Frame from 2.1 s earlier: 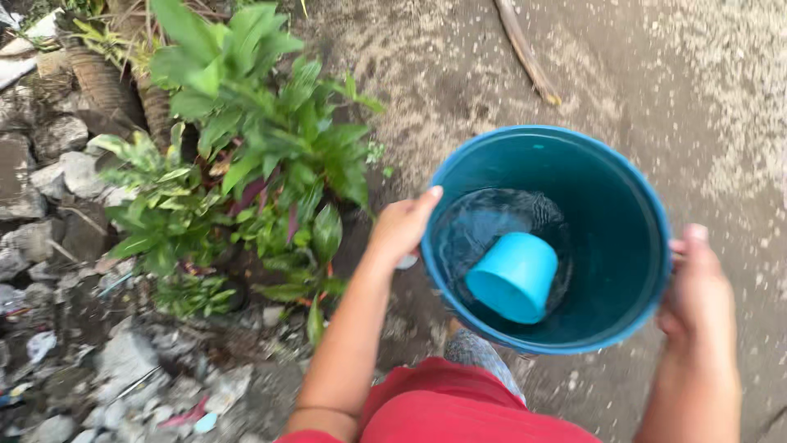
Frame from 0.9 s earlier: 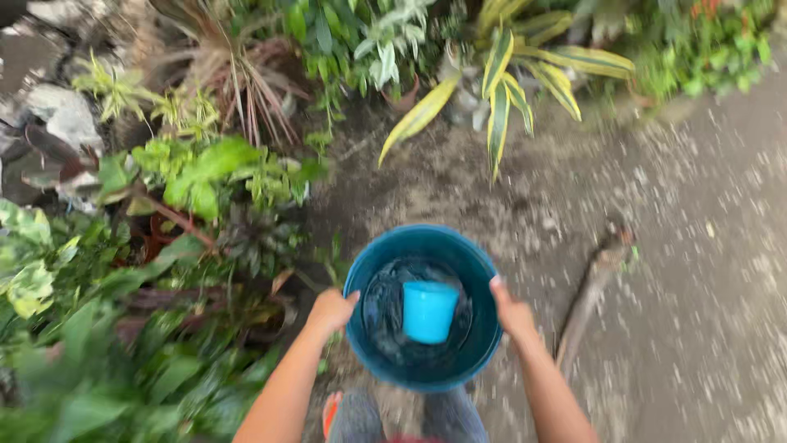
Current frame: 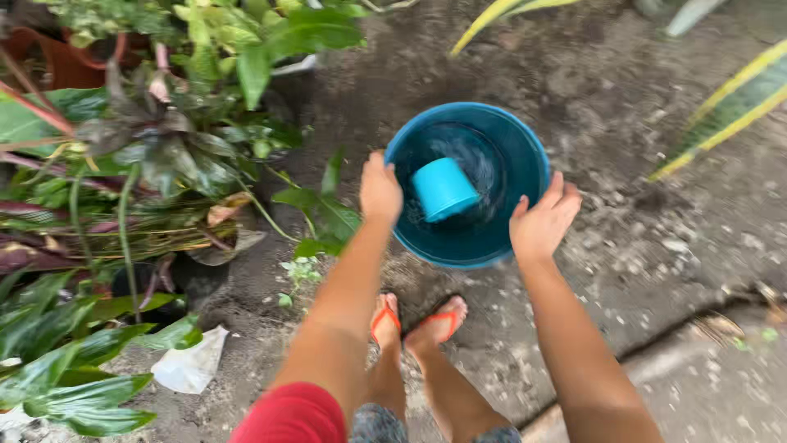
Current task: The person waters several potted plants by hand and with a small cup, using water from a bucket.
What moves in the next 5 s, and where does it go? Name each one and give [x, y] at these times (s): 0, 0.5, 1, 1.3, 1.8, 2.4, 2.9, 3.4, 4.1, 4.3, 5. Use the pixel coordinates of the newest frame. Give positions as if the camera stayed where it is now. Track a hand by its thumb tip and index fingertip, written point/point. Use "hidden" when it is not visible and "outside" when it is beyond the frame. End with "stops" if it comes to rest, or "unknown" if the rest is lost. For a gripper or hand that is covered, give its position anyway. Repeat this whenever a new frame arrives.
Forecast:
large teal bucket: [467, 185] [463, 201] stops
small light blue cup: [444, 190] [432, 173] [441, 220] [453, 225] [567, 322] hidden hidden hidden hidden hidden hidden
left hand: [390, 171]/[381, 159] [389, 181]/[381, 156] [389, 186]/[383, 159] [427, 226]/[397, 185] [354, 403]/[346, 280] outside outside outside outside outside outside
right hand: [510, 213]/[535, 192] [461, 190]/[463, 156] [463, 225]/[462, 228] [479, 252]/[470, 254] outside/[627, 271] unknown

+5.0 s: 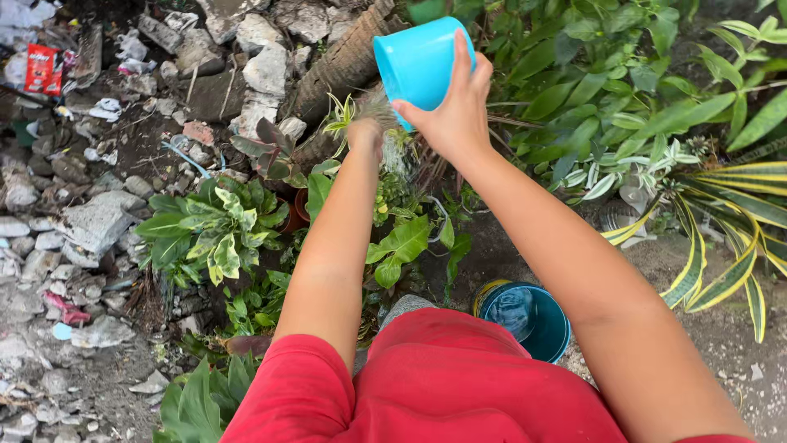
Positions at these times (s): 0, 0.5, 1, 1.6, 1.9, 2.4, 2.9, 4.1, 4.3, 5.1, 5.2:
small light blue cup: [424, 68] [415, 96] [589, 284] [549, 339] [531, 314] [498, 312] [606, 369] [612, 176] [653, 157] [632, 160] [666, 166]
left hand: [376, 121]/[377, 124] [344, 123]/[349, 122] [436, 239]/[429, 221] [515, 321]/[513, 298] [501, 317]/[496, 296] [508, 321]/[497, 298] [558, 367]/[542, 338] [517, 111]/[516, 101] [505, 95]/[500, 75] [467, 135]/[463, 125] [465, 136]/[461, 125]
right hand: [401, 108]/[469, 28] [393, 145]/[464, 65] [626, 296]/[630, 281] [551, 342]/[578, 335] [518, 328]/[537, 307] [509, 321]/[505, 310] [631, 397]/[607, 371] [645, 171]/[617, 183] [696, 172]/[661, 171] [671, 161]/[661, 172] [721, 180]/[678, 179]

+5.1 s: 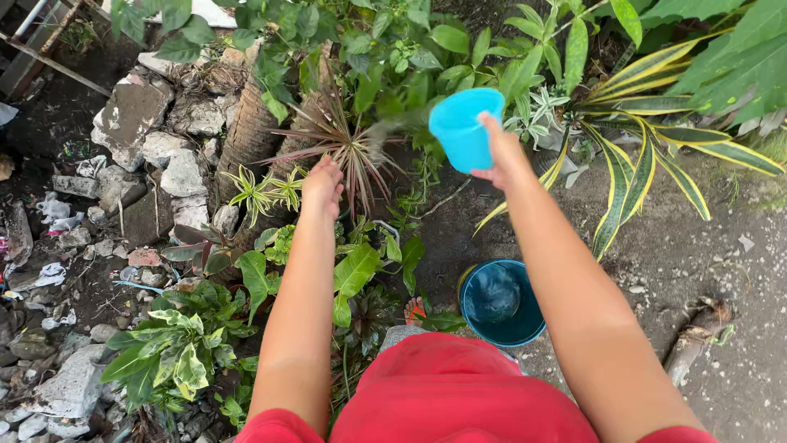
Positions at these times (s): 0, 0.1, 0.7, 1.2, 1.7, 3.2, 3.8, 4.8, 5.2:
small light blue cup: [467, 128] [494, 121] [747, 259] [716, 167] [785, 73] [502, 284] [517, 330] [705, 312] [616, 158]
left hand: [333, 166]/[330, 157] [331, 167]/[327, 158] [409, 180]/[406, 171] [501, 228]/[492, 219] [478, 294]/[469, 282] [484, 320]/[473, 303] [504, 328]/[489, 316] [651, 322]/[628, 296] [501, 261]/[477, 244]
right hand: [487, 117]/[502, 125] [530, 116]/[517, 125] [781, 269]/[767, 264] [688, 183]/[767, 164] [710, 125]/outside [498, 302]/[492, 282] [539, 334]/[524, 319] [697, 345]/[733, 289] [593, 171]/[651, 129]

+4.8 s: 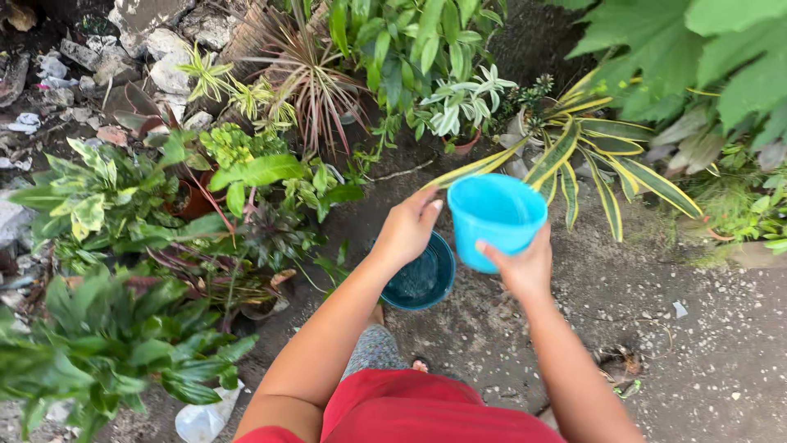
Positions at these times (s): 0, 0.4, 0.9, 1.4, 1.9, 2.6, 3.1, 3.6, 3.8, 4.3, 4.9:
large teal bucket: [418, 273] [418, 273] [418, 273] [418, 273] [418, 273] [418, 273] [418, 273] [443, 265] [449, 269] [419, 263] [419, 263]
small light blue cup: [496, 219] [474, 75] [502, 68] [479, 22] [465, 98] [480, 254] [424, 271] [418, 275] [433, 274] [473, 263] [749, 294]
left hand: [437, 204]/[433, 186] [340, 129]/[332, 118] [320, 99]/[316, 90] [310, 102]/[309, 94] [368, 156]/[361, 138] [439, 302]/[424, 270] [397, 294]/[379, 282] [413, 288]/[400, 270] [418, 286]/[405, 268] [418, 305]/[395, 290] [498, 285]/[490, 266]
right hand: [477, 244]/[527, 206] [452, 83]/[507, 54] [474, 84]/[541, 59] [458, 57]/outside [442, 121]/[529, 74] [488, 288]/[497, 273] [429, 283]/[436, 276] [430, 269]/[425, 282] [437, 271]/[443, 275] [480, 288]/[483, 284] [738, 316]/[761, 311]

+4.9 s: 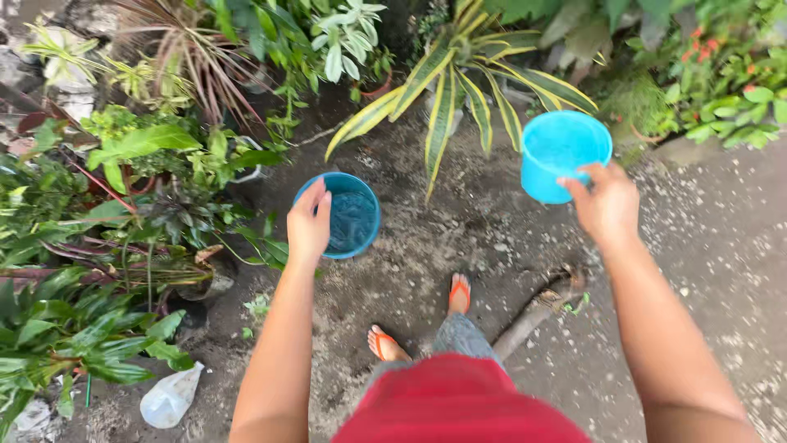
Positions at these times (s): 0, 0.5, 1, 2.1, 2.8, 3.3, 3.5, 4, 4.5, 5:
small light blue cup: [564, 155] [562, 55] [636, 92] [743, 168] [772, 77] [744, 78] [670, 40] [360, 165] [336, 214] [362, 237]
left hand: [326, 196]/[319, 180] [413, 149]/[402, 135] [434, 147]/[426, 133] [672, 177]/[669, 133] [582, 170]/[557, 146] [538, 188]/[515, 172] [475, 210]/[451, 195] [297, 266]/[281, 258] [320, 240]/[298, 235] [315, 236]/[296, 231]
right hand: [557, 180]/[578, 170] [555, 63]/[578, 50] [629, 124]/[649, 114] [715, 184]/[770, 150] [744, 98]/outside [716, 106]/[763, 41] [643, 84]/[696, 4] [372, 181]/[387, 157] [344, 213]/[352, 214] [357, 224]/[368, 227]

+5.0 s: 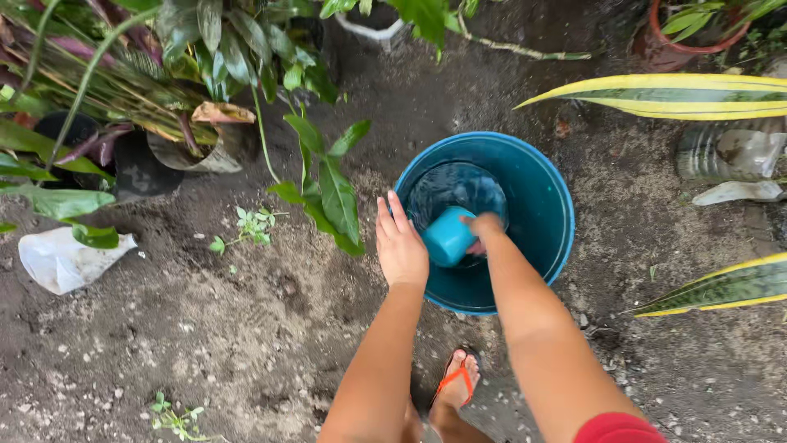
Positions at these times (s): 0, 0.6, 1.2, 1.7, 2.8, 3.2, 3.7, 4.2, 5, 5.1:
large teal bucket: [482, 223] [461, 208] stops
small light blue cup: [450, 236] [592, 269] hidden hidden hidden hidden hidden hidden hidden hidden
left hand: [411, 220]/[390, 189] [542, 344]/[566, 279] unknown
right hand: [459, 216]/[469, 229] [589, 347]/[611, 335] unknown

